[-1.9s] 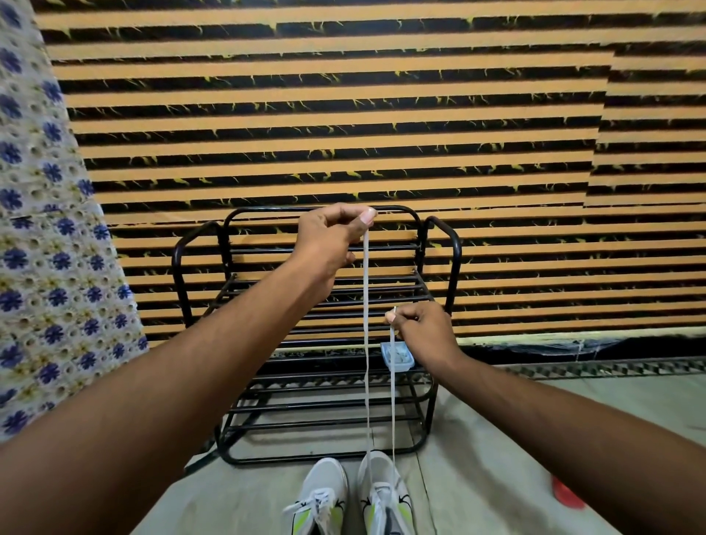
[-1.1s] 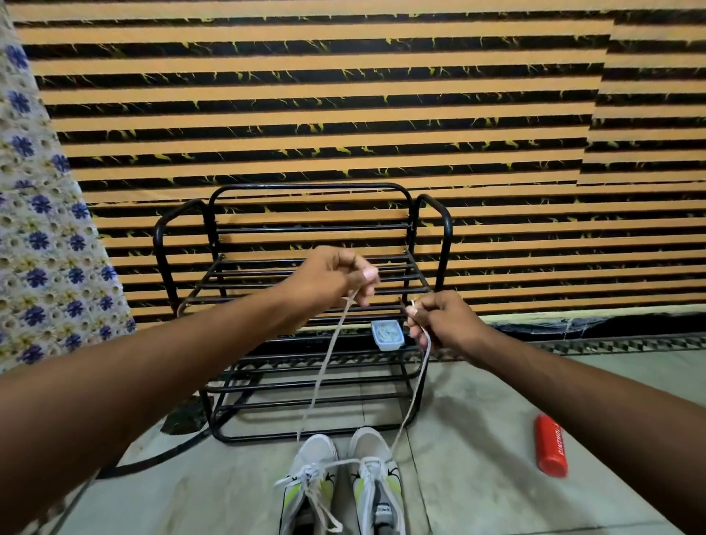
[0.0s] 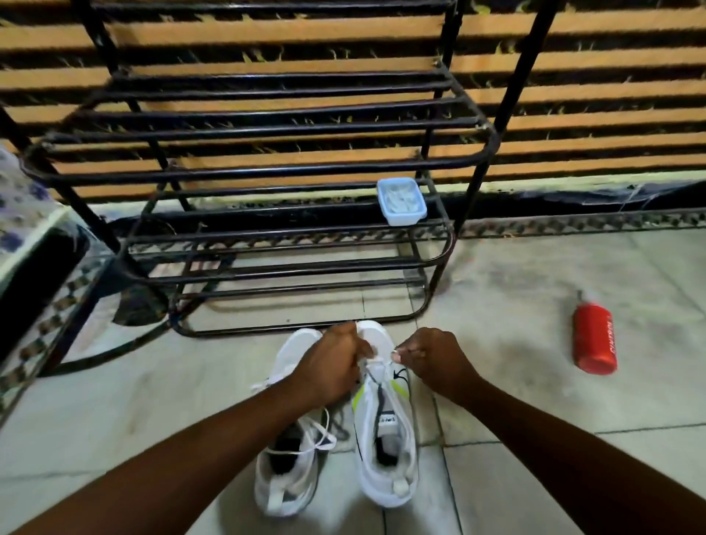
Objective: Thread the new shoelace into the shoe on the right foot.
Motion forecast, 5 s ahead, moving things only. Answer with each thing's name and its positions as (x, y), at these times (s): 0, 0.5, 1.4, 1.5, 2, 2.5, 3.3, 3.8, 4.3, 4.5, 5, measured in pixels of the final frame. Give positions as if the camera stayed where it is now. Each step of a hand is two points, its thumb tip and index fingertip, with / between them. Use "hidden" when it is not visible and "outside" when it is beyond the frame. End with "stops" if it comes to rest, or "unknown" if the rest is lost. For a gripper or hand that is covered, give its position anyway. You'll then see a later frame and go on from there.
white shoelace: (377, 363) (378, 363) (407, 357) (406, 355) (430, 352) (416, 266) (421, 169) (423, 163) (429, 159) (432, 159) (436, 157)
left hand: (350, 366)/(366, 366) (366, 366)/(362, 362) (375, 384)/(370, 365) (364, 374)/(361, 369) (355, 254)/(359, 271) outside outside outside outside outside outside
right hand: (397, 356)/(417, 370) (397, 367)/(395, 367) (449, 345)/(443, 344) (439, 344)/(429, 344) (428, 249)/(411, 256) (424, 1)/(417, 24) outside outside outside outside outside

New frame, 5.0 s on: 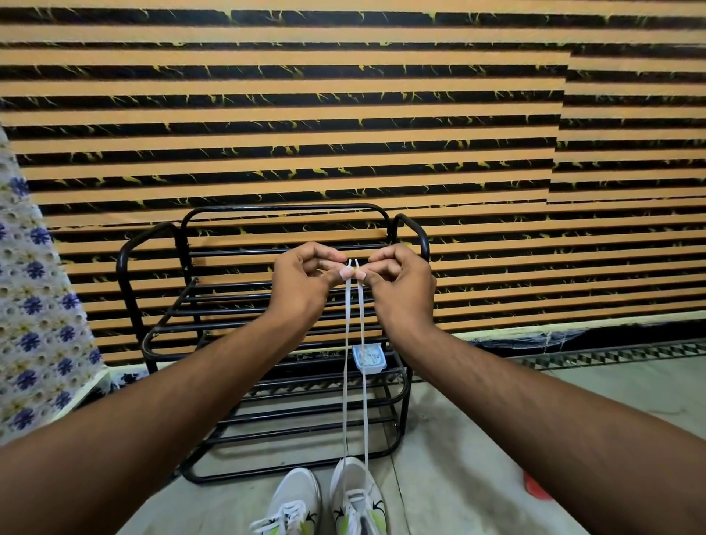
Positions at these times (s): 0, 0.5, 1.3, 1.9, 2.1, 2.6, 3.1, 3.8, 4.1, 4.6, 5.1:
white shoelace: (363, 353) (363, 354) (399, 464) (357, 489) (361, 494) (419, 511) (413, 507) (413, 504) (356, 501) (398, 497) (372, 491)
left hand: (349, 272)/(342, 260) (349, 272)/(342, 261) (340, 378)/(340, 374) (327, 490)/(333, 485) (347, 525)/(352, 503) (345, 527)/(346, 525) outside/(345, 520) outside/(348, 514) (357, 506)/(346, 504) (330, 499)/(340, 495) (341, 477)/(348, 466)
right hand: (359, 269)/(371, 260) (363, 269)/(373, 261) (385, 355)/(382, 357) (378, 474)/(369, 475) (373, 481)/(368, 492) (357, 509)/(351, 469) (353, 510)/(359, 480) (362, 503)/(353, 487) (367, 499)/(372, 502) outside/(362, 523) outside/(363, 525)

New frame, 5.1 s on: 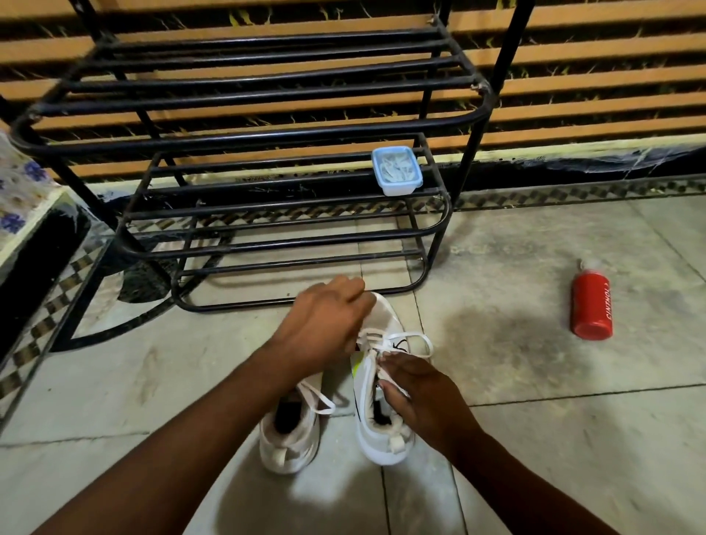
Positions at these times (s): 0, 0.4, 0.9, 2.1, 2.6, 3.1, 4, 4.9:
white shoelace: (395, 336) (374, 335) (373, 341) (354, 337) (383, 340) (387, 345) stops
left hand: (355, 319)/(364, 309) (328, 315)/(349, 303) (349, 338)/(361, 335) (344, 309)/(348, 313) (365, 349)/(378, 351) (376, 343)/(389, 346) (378, 345)/(389, 350) (375, 349)/(385, 347)
right hand: (385, 385)/(381, 362) (385, 384)/(382, 363) (384, 386)/(381, 362) (383, 372)/(388, 360) (401, 354)/(398, 354) (403, 359)/(399, 348) (393, 358)/(389, 344) (391, 373)/(388, 367)

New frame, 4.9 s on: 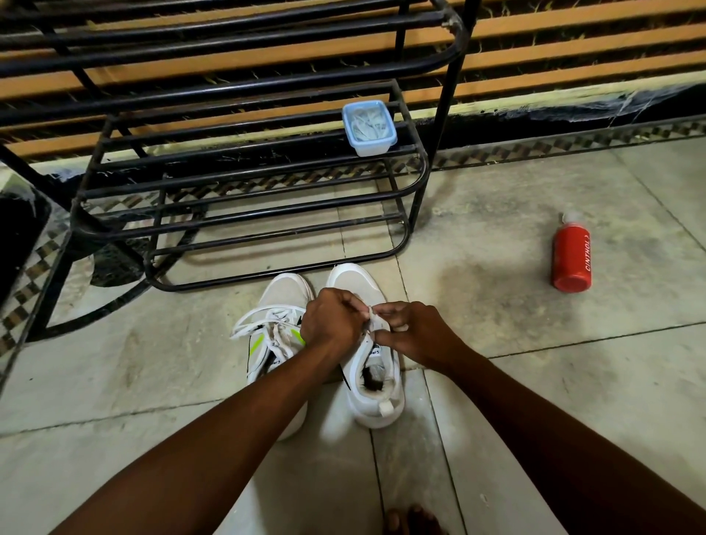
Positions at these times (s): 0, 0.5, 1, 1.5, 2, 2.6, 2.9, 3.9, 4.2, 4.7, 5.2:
white shoelace: (370, 314) (369, 312) (369, 305) (384, 298) (382, 305) (382, 304) (400, 288) (391, 294) (406, 264) (396, 262) (409, 253)
left hand: (357, 316)/(367, 314) (350, 315)/(364, 309) (352, 319)/(363, 306) (359, 312)/(354, 305) (359, 316)/(352, 295) (357, 321)/(353, 301) (357, 319)/(353, 305) (346, 306)/(357, 303) (404, 281)/(407, 263) (361, 238)/(372, 250) (372, 236)/(378, 241)
right hand: (373, 338)/(371, 332) (374, 338)/(372, 333) (381, 308)/(372, 301) (419, 288)/(413, 282) (402, 297)/(398, 307) (398, 285)/(398, 304) (401, 265)/(401, 279) (414, 282)/(408, 286) (428, 249)/(424, 254) (476, 323)/(473, 330) (508, 334)/(507, 342)

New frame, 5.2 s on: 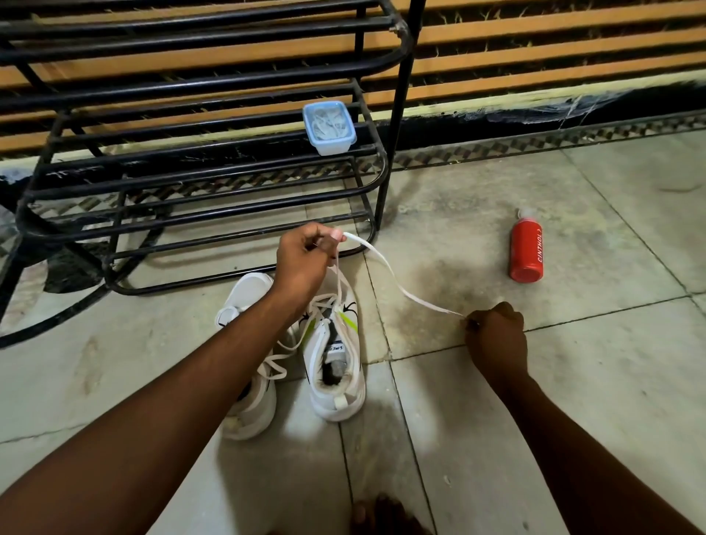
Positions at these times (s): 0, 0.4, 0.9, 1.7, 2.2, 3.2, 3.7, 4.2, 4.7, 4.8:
white shoelace: (373, 249) (364, 285) (340, 297) (323, 297) (319, 299) (319, 296) (319, 300) (301, 319) (315, 308) (316, 310)
left hand: (335, 233)/(341, 238) (328, 305)/(342, 294) (333, 337)/(320, 331) (302, 331)/(309, 321) (309, 328)/(314, 322) (291, 310)/(300, 308) (297, 321)/(294, 315) (296, 316)/(302, 311) (302, 303)/(298, 307) (302, 314)/(298, 318)
right hand: (469, 323)/(468, 331) (407, 316)/(402, 317) (346, 304)/(345, 303) (327, 312)/(326, 313) (323, 315)/(328, 313) (339, 342)/(340, 319) (333, 349)/(337, 319) stops

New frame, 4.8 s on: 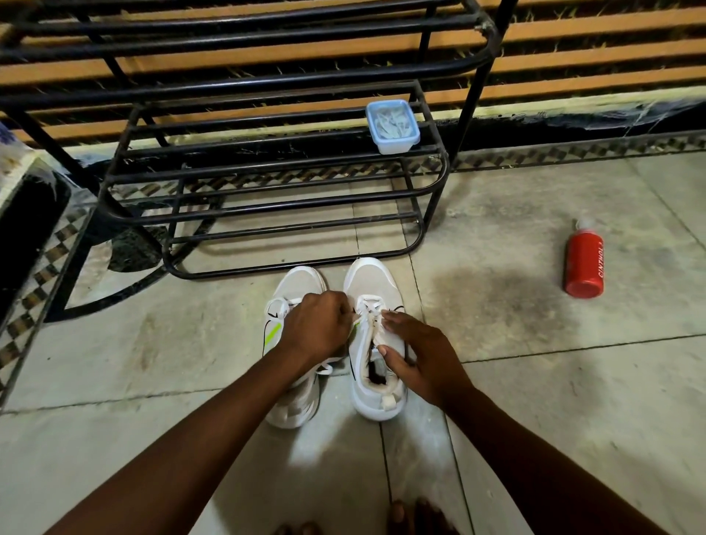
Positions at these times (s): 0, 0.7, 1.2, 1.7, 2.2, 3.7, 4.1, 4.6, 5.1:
white shoelace: (364, 308) (365, 308) (356, 298) (357, 271) (354, 264) (380, 278) (377, 280) (374, 284) (372, 288)
left hand: (350, 311)/(345, 315) (356, 328)/(348, 315) (353, 263)/(340, 276) (362, 236)/(363, 245) (263, 287)/(269, 293) (373, 319)/(374, 317) (377, 315)/(377, 321) (373, 317)/(376, 318) (376, 318)/(374, 316)
right hand: (382, 347)/(386, 321) (384, 348)/(389, 319) (392, 347)/(393, 314) (357, 275)/(376, 228) (405, 252)/(404, 245) (402, 329)/(397, 305) (404, 331)/(397, 307) (399, 328)/(399, 309) (396, 308)/(397, 306)

